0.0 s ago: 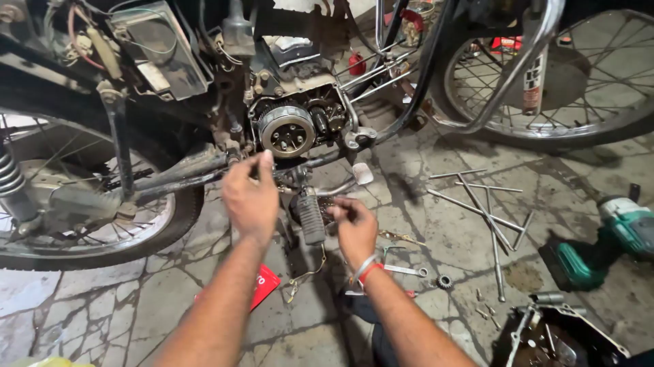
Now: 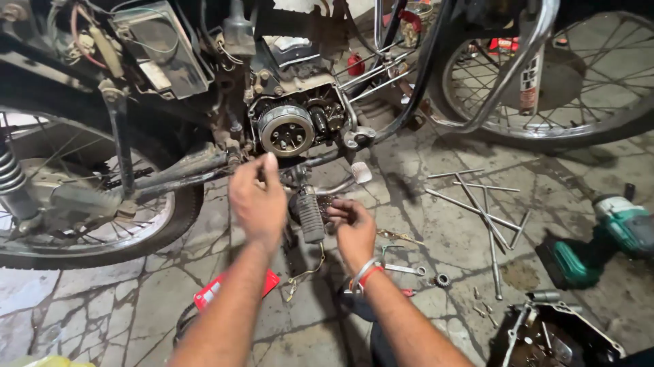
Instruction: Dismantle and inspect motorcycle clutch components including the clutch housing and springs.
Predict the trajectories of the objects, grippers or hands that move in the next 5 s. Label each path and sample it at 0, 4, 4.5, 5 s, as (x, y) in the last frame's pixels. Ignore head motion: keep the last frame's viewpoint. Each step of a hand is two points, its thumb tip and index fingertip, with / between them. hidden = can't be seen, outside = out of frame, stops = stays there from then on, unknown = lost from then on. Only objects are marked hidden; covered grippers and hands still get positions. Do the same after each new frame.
square clutch lifter plate with bearing: hidden hidden outside (520, 351)
right hand: (335, 212)/(334, 202) (552, 340)/(557, 343) (606, 363)/outside outside/(551, 355)

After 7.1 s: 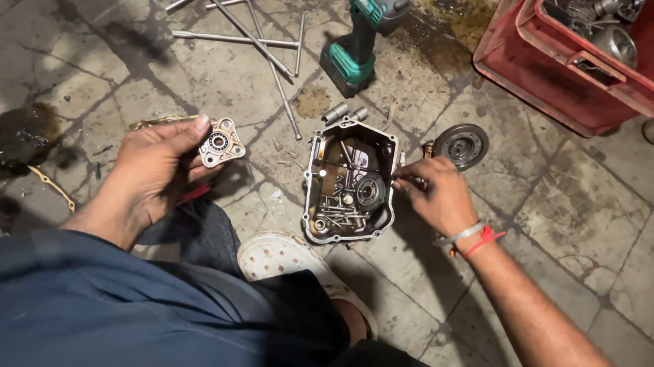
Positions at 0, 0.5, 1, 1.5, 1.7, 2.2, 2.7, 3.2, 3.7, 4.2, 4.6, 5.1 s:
square clutch lifter plate with bearing: (219, 142) (226, 140) (224, 146) (222, 149) (223, 150) (243, 153) (235, 157) (234, 163) (237, 165) (241, 168) (246, 168) (260, 175)
single steel bolt: hidden hidden hidden hidden hidden (333, 167) hidden hidden hidden hidden hidden (317, 167)
left hand: (200, 121)/(215, 128) (207, 120)/(222, 133) (207, 125)/(219, 141) (204, 129)/(215, 138) (204, 131)/(216, 138) (222, 139)/(240, 137) (212, 142)/(230, 141) (211, 150)/(229, 148) (216, 153)/(232, 150) (220, 155)/(233, 153) (225, 154)/(239, 152) (244, 157)/(258, 152)
right hand: (397, 184)/(398, 176) (350, 214)/(348, 211) (353, 218)/(350, 209) (357, 213)/(350, 208) (359, 209)/(352, 202) (349, 176)/(353, 165) (409, 144)/(401, 157) (363, 184)/(367, 174) (361, 216)/(364, 212) (359, 217)/(352, 211) (355, 220)/(357, 216) (320, 172)/(319, 167)

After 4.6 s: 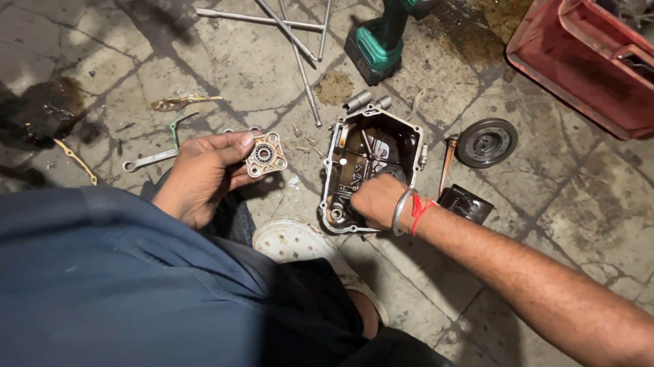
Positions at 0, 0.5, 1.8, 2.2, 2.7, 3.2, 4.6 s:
square clutch lifter plate with bearing: (265, 154) (278, 162) (284, 176) (286, 179) (281, 175) (283, 173) (277, 146)
single steel bolt: hidden (338, 157) (295, 156) (294, 157) (292, 156) (289, 154) (294, 160)
left hand: (246, 139)/(259, 138) (266, 143)/(279, 139) (284, 153)/(288, 159) (286, 157)/(291, 161) (273, 151)/(284, 154) (273, 152)/(289, 151) (262, 132)/(271, 122)
right hand: (370, 213)/(372, 208) (340, 162)/(339, 157) (302, 156)/(313, 144) (306, 155)/(319, 148) (307, 161)/(301, 155) (295, 167)/(311, 155) (290, 175)/(304, 163)

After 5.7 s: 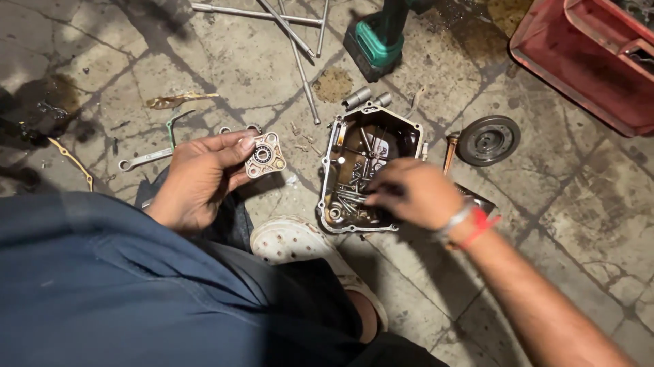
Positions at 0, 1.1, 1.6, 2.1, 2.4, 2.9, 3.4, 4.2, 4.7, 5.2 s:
square clutch lifter plate with bearing: (264, 155) (261, 166) (262, 168) (265, 169) (267, 169) (269, 170) stops
left hand: (246, 141)/(257, 137) (246, 153)/(255, 148) (248, 153)/(256, 149) (251, 156)/(260, 151) (253, 156)/(261, 151) (255, 157)/(262, 153) stops
right hand: (372, 201)/(378, 184) (382, 153)/(387, 144) (353, 210)/(340, 196) (359, 206)/(344, 192) (351, 204)/(339, 193) (351, 196)/(341, 192) (345, 202)/(342, 197) (346, 207)/(351, 197) (340, 208)/(347, 198) (378, 163)/(372, 136)

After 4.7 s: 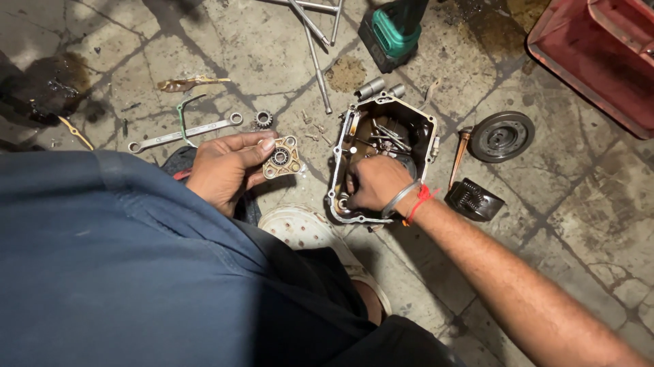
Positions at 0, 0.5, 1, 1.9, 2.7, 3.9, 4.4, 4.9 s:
right hand: (353, 197)/(359, 187) (393, 152)/(389, 125) (371, 192)/(370, 185) (447, 146)/(438, 135) (372, 190)/(367, 179) (393, 191)/(402, 187) (393, 191)/(395, 185) (459, 204)/(442, 214)

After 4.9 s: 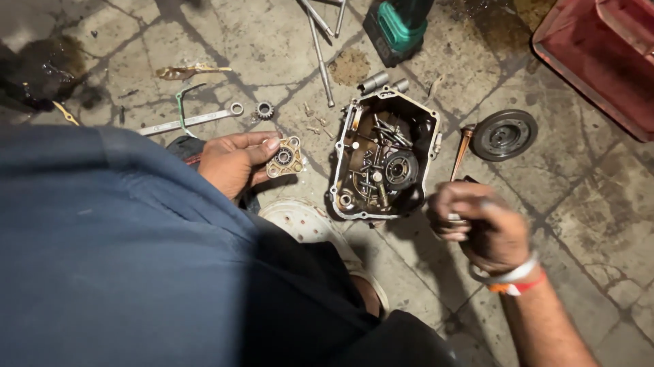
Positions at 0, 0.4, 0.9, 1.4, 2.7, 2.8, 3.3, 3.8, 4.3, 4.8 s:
square clutch lifter plate with bearing: (284, 157) (283, 161) (281, 162) (283, 164) (291, 150) (290, 149) (290, 147) (287, 147) (290, 148) (271, 147)
small round metal rotor cover: (400, 168) (400, 168) (459, 138) (504, 115) (456, 102) stops
handful of steel bolts: (453, 217) (407, 199) hidden hidden hidden hidden hidden hidden (453, 202) hidden
left hand: (276, 142)/(280, 138) (274, 146)/(280, 141) (271, 148)/(276, 143) (274, 150)/(279, 146) (268, 126)/(285, 132) (268, 124)/(285, 131) (266, 119)/(285, 129) (262, 120)/(281, 130) (265, 120)/(284, 129) (248, 125)/(264, 130)
right hand: (457, 205)/(439, 215) (431, 194)/(437, 207) (401, 162)/(405, 157) (487, 144)/(528, 106) (391, 153)/(394, 154) (392, 153)/(395, 154) (397, 156)/(397, 154) (402, 138)/(407, 135) (502, 161)/(440, 143) (358, 214)/(359, 230)

